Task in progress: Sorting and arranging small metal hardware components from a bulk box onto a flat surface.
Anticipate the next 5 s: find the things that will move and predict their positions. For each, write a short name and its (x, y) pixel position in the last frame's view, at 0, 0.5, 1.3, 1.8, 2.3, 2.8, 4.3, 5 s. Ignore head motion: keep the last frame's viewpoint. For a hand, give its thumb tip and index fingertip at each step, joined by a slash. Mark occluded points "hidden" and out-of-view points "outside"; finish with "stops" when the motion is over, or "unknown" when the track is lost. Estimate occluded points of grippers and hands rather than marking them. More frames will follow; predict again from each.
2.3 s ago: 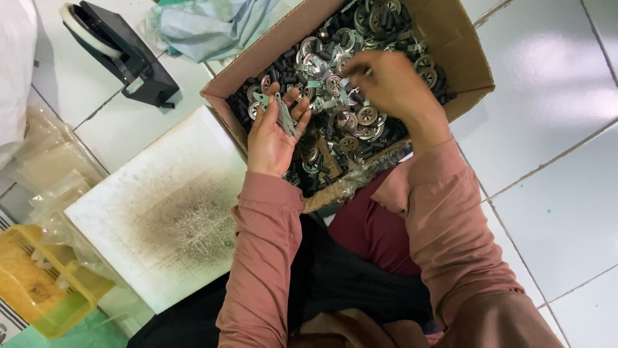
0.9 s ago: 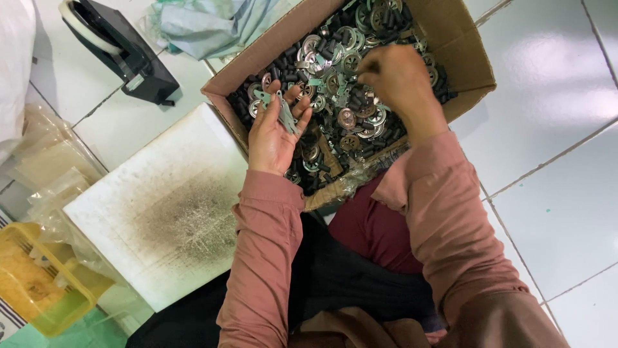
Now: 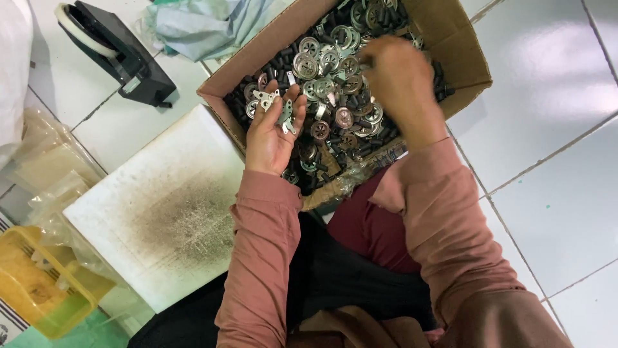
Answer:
bunch of flat metal plates: (277, 107) (281, 106) (287, 112) (250, 104) (249, 105) (253, 103) (282, 109) (273, 104)
left hand: (276, 101)/(274, 84) (276, 99)/(279, 84) (262, 95)/(279, 84) (231, 99)/(233, 78) (235, 103)/(231, 82) (239, 99)/(238, 79) (263, 98)/(273, 83) (279, 105)/(266, 84)
right hand: (373, 75)/(364, 61) (381, 79)/(380, 82) (319, 81)/(315, 71) (296, 155)/(285, 146) (327, 101)/(318, 79) (336, 71)/(328, 44) (321, 89)/(318, 83) (340, 139)/(327, 124)

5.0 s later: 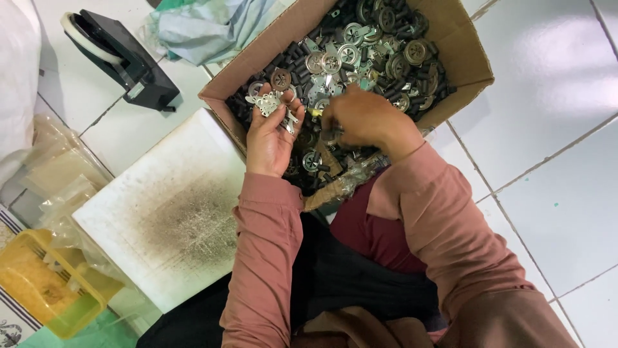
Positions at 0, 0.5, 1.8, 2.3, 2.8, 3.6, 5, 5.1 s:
left hand: (280, 107)/(267, 87) (279, 106)/(266, 88) (279, 107)/(267, 87) (277, 107)/(264, 87) (278, 106)/(266, 86) (276, 105)/(266, 85) (250, 100)/(250, 85) (246, 102)/(249, 86)
right hand: (341, 140)/(328, 125) (362, 127)/(364, 132) (375, 83)/(362, 61) (346, 95)/(348, 73) (343, 70)/(333, 68) (349, 81)/(350, 75) (337, 118)/(331, 94) (349, 101)/(354, 89)

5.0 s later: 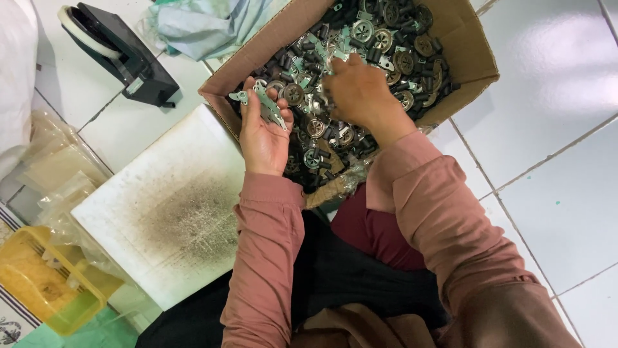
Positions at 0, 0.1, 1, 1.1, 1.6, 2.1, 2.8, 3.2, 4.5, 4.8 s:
left hand: (250, 95)/(250, 80) (246, 97)/(250, 80) (237, 95)/(243, 80) (238, 95)/(244, 80) (242, 97)/(245, 78) (244, 97)/(248, 79) (244, 98)/(247, 78) (240, 96)/(247, 80) (243, 98)/(247, 77) (245, 99)/(248, 79)
right hand: (339, 113)/(332, 89) (351, 96)/(357, 84) (318, 122)/(313, 124) (328, 102)/(319, 103) (366, 68)/(362, 16) (362, 38)/outside (322, 107)/(312, 80) (330, 128)/(326, 128) (349, 90)/(339, 63) (335, 103)/(316, 80)

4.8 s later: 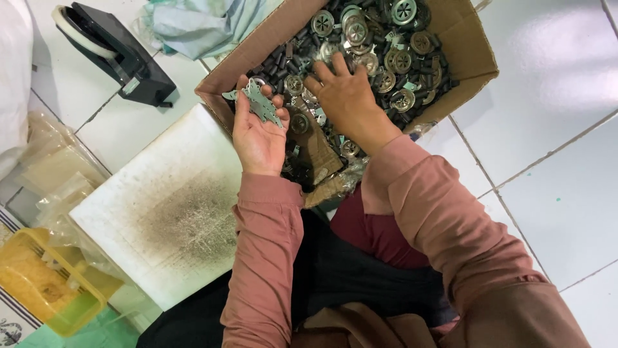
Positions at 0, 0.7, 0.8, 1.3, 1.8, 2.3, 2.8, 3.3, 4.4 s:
right hand: (332, 99)/(313, 77) (354, 79)/(339, 57) (339, 118)/(313, 79) (374, 78)/(369, 67) (366, 53)/(364, 36) (350, 87)/(355, 86) (349, 98)/(354, 77) (352, 88)/(348, 84) (355, 80)/(351, 69)

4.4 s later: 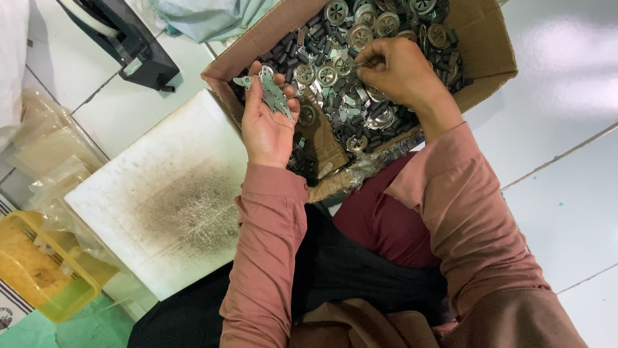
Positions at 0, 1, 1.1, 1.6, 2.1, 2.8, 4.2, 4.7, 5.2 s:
bunch of flat metal plates: (271, 93) (274, 94) (275, 90) (175, 189) (152, 198) (148, 197) (150, 205) (151, 203) (144, 207)
flat grey metal plate: hidden hidden hidden hidden hidden (134, 198) (171, 168) (165, 170) (159, 172)
flat grey metal plate: hidden hidden hidden hidden hidden hidden hidden (162, 202) (183, 150)
left hand: (254, 83)/(257, 65) (269, 92)/(267, 67) (275, 92)/(270, 70) (173, 190)/(165, 170) (145, 200)/(135, 181) (135, 196)/(132, 175) (146, 201)/(135, 184) (155, 198)/(143, 185) (135, 206)/(125, 187)
right hand: (364, 76)/(360, 65) (346, 64)/(345, 58) (338, 66)/(336, 60) (278, 201)/(271, 192) (144, 220)/(132, 229) (143, 210)/(137, 198) (162, 159)/(158, 150) (144, 204)/(153, 197) (174, 140)/(182, 139)

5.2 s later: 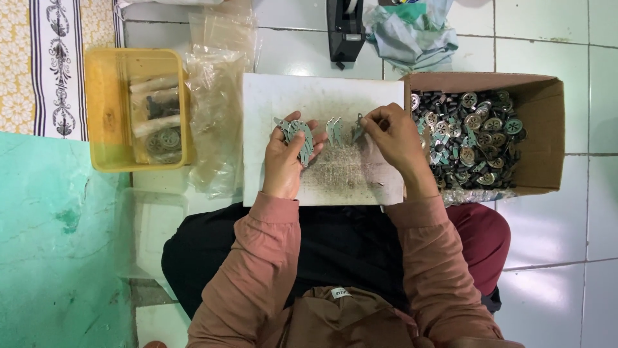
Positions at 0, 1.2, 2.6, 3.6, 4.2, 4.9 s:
bunch of flat metal plates: (296, 137) (301, 139) (302, 138) (303, 136) (302, 134) (276, 126)
flat grey metal plate: (357, 130) (337, 126) (337, 126) (337, 126) hidden hidden
left hand: (300, 132)/(295, 115) (311, 134)/(305, 119) (313, 134)/(306, 118) (313, 137)/(302, 117) (321, 143)/(308, 119) (283, 125)/(271, 106)
right hand: (366, 122)/(367, 125) (340, 127)/(342, 123) (346, 120)/(347, 118) (367, 127)/(372, 115) (326, 135)/(329, 135) (328, 117)/(330, 121)

